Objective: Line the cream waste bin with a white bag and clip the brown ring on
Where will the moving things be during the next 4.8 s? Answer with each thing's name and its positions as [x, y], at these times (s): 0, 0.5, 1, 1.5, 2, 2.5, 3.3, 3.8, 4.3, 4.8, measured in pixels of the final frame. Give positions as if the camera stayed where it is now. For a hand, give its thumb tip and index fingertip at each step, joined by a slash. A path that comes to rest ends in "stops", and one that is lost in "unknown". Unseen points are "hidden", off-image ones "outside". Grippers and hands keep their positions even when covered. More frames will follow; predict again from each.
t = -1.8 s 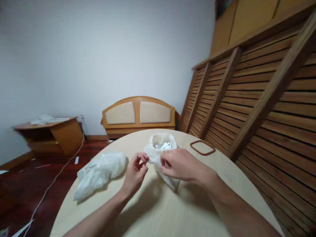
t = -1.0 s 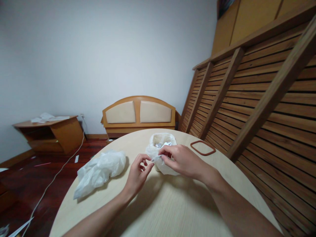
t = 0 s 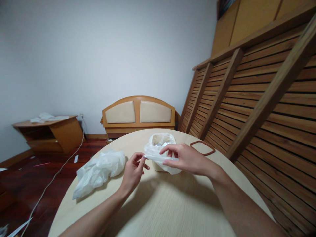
white plastic bag with trash: [160, 152] [166, 151] [167, 149] [171, 143] [173, 144] [174, 155] [171, 159] [171, 159] [167, 160] [166, 158]
left hand: [147, 156]/[146, 157] [142, 150]/[142, 151] [144, 139]/[142, 141] [152, 131]/[152, 131] [164, 151]/[169, 151] [154, 156]/[158, 155] [168, 157]/[166, 151] [170, 161]/[164, 151] [157, 153]/[161, 152] [156, 160]/[164, 162]
right hand: [163, 163]/[160, 155] [182, 153]/[177, 149] [179, 146]/[178, 147] [188, 136]/[188, 138] [186, 133]/[185, 134] [187, 152]/[184, 146] [168, 149]/[160, 144] [167, 149]/[165, 150] [166, 155]/[164, 156] [168, 152]/[165, 152]

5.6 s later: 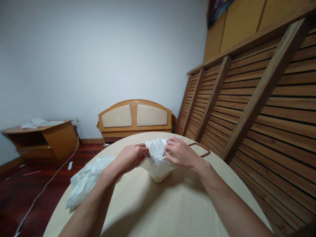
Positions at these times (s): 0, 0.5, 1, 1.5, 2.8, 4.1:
white plastic bag with trash: [157, 157] [158, 156] [160, 153] [168, 153] [164, 161] [165, 154]
left hand: [143, 156]/[149, 158] [138, 145]/[142, 145] [135, 141]/[137, 140] [152, 151]/[156, 137] [156, 155]/[158, 145] [147, 142]/[147, 142]
right hand: [166, 152]/[165, 154] [172, 146]/[169, 144] [178, 137]/[177, 138] [179, 131]/[183, 131] [164, 154]/[164, 156] [184, 155]/[182, 154]

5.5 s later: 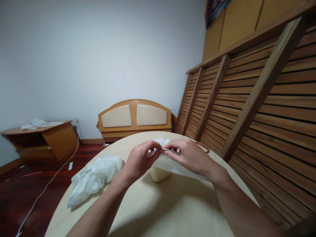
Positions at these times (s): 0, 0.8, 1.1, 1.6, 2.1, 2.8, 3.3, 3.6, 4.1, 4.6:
white plastic bag with trash: [170, 162] [176, 155] [178, 153] [178, 154] [172, 152] [174, 151] [167, 156] [162, 159] [163, 162] [160, 161]
left hand: [159, 151]/[160, 151] [148, 155]/[148, 140] [144, 157]/[149, 144] [145, 142]/[146, 142] [161, 152]/[163, 152] [157, 146]/[157, 147] [168, 154]/[156, 143] [152, 154]/[155, 148] [155, 154]/[159, 149] [155, 150]/[154, 154]
right hand: [165, 152]/[161, 152] [184, 136]/[181, 135] [188, 132]/[187, 133] [188, 134]/[187, 135] [175, 139]/[173, 137] [182, 134]/[185, 133] [164, 144]/[171, 143] [161, 149]/[166, 146] [167, 155]/[161, 154] [164, 162]/[159, 144]

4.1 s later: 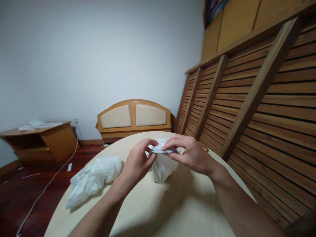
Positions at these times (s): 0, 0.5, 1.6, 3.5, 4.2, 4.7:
white plastic bag with trash: [162, 161] [160, 160] [157, 152] [177, 135] [165, 148] [165, 150]
cream waste bin: [156, 178] [156, 178] [156, 178] [151, 150] [151, 152] [152, 153]
left hand: [155, 153]/[159, 148] [154, 148]/[154, 153] [156, 143]/[146, 142] [157, 162]/[151, 136] [157, 166]/[154, 137] [158, 167]/[157, 137]
right hand: [166, 153]/[161, 152] [163, 160]/[159, 143] [149, 166]/[153, 146] [206, 117]/[207, 117] [170, 148]/[170, 139] [168, 161]/[163, 139]

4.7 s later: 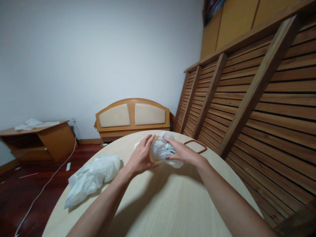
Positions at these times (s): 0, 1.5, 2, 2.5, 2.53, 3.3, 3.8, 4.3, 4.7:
white plastic bag with trash: [164, 149] [171, 148] [166, 161] [165, 163] [165, 163] [159, 163] [162, 160] [159, 171] [156, 174]
cream waste bin: [151, 151] [142, 147] [143, 146] [144, 146] [144, 146] [142, 146] stops
left hand: [156, 165]/[156, 135] [145, 147]/[131, 133] [143, 143]/[133, 134] [143, 142]/[133, 134] [143, 141]/[134, 133] [152, 169]/[148, 151] [141, 178]/[146, 159] [158, 187]/[159, 170] [152, 180]/[149, 167]
right hand: [167, 159]/[162, 138] [180, 140]/[175, 136] [170, 149]/[165, 148] [169, 151]/[164, 149] [168, 151]/[164, 150] [164, 157]/[162, 153] [187, 140]/[185, 138] [167, 171]/[162, 151] [175, 175]/[169, 173]

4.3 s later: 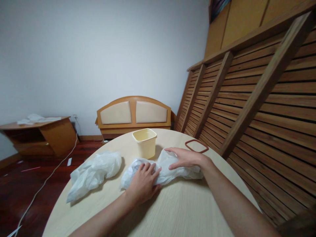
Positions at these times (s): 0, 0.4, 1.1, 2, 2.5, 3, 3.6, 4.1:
white plastic bag with trash: [162, 169] [158, 173] [158, 174] [151, 174] [154, 173] [159, 176] [160, 177] [154, 173]
left hand: [161, 185]/[161, 169] [155, 179]/[151, 165] [161, 187]/[158, 175] [151, 178]/[155, 169] [157, 183]/[156, 166] [161, 185]/[160, 171] [161, 186]/[161, 170] [158, 179]/[156, 177]
right hand: [170, 170]/[165, 150] [178, 174]/[172, 172] [166, 192]/[155, 158] [186, 169]/[179, 169] [197, 167]/[185, 165] [162, 190]/[158, 162] [169, 183]/[160, 172] [178, 173]/[174, 172]

